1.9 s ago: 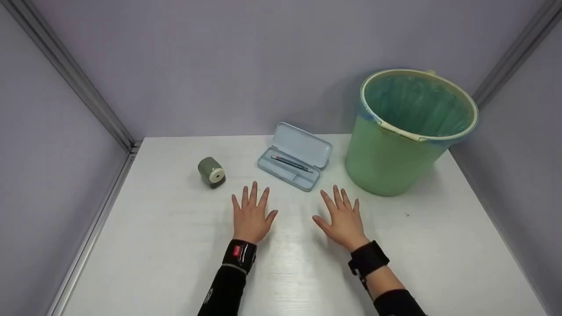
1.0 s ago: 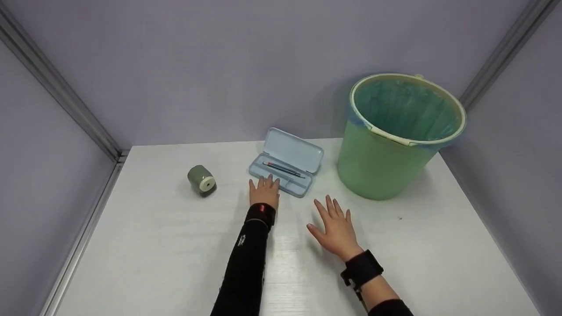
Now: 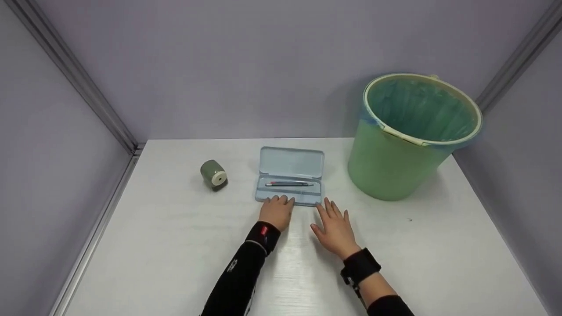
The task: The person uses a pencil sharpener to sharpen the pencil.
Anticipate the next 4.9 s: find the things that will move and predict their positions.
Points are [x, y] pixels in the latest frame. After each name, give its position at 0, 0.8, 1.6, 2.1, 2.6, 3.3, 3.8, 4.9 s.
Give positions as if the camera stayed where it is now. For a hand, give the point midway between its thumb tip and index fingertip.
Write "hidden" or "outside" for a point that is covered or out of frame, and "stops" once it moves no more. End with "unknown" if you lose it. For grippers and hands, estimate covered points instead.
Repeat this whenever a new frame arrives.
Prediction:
light blue pencil case: [291, 177] [293, 195] [293, 206] stops
blue pencil with red eraser: [291, 183] [292, 201] [295, 211] stops
left hand: [293, 202] [298, 224] [288, 235] [277, 233] [275, 233] [276, 234] [274, 233] [279, 210]
right hand: [315, 212] [319, 221] [321, 232] stops

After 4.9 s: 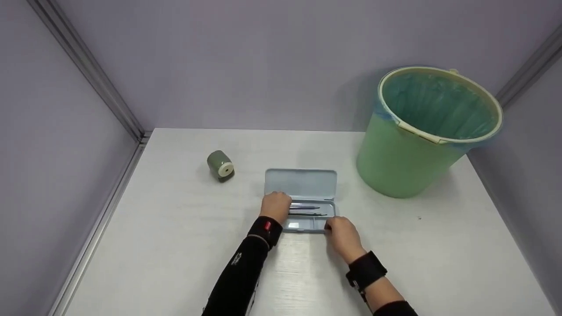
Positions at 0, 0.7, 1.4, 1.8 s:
blue pencil with red eraser: [299, 207] [316, 204] [316, 203] [312, 210]
left hand: [285, 204] [301, 213] [299, 211] [305, 205]
right hand: [327, 229] [319, 208] [316, 210] [319, 213]

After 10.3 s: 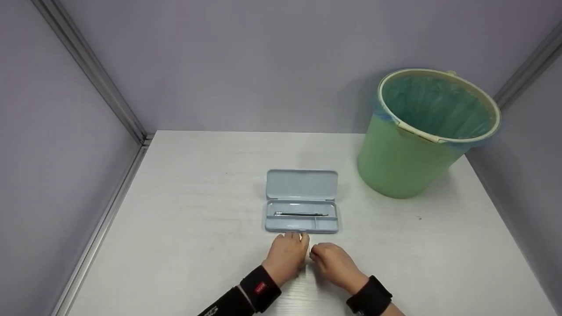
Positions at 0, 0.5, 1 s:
left hand: [301, 249] [281, 253] [274, 265]
right hand: [312, 255] [313, 254] [299, 247]

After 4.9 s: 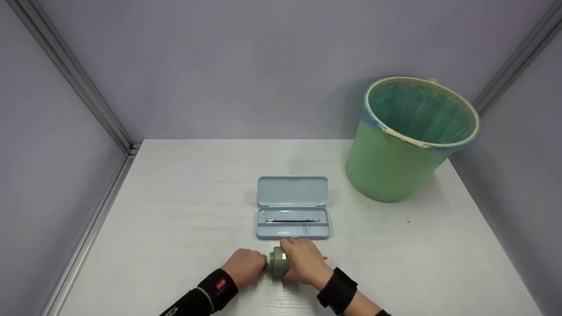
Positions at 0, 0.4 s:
left hand: [260, 265] [262, 249]

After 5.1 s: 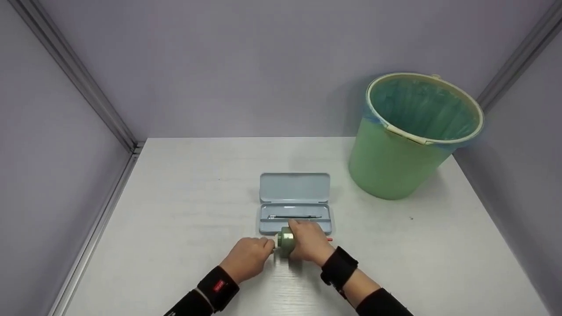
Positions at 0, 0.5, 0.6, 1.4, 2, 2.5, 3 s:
left hand: [272, 247] [269, 254] [269, 253] [268, 237] [269, 227] [269, 254] [267, 241]

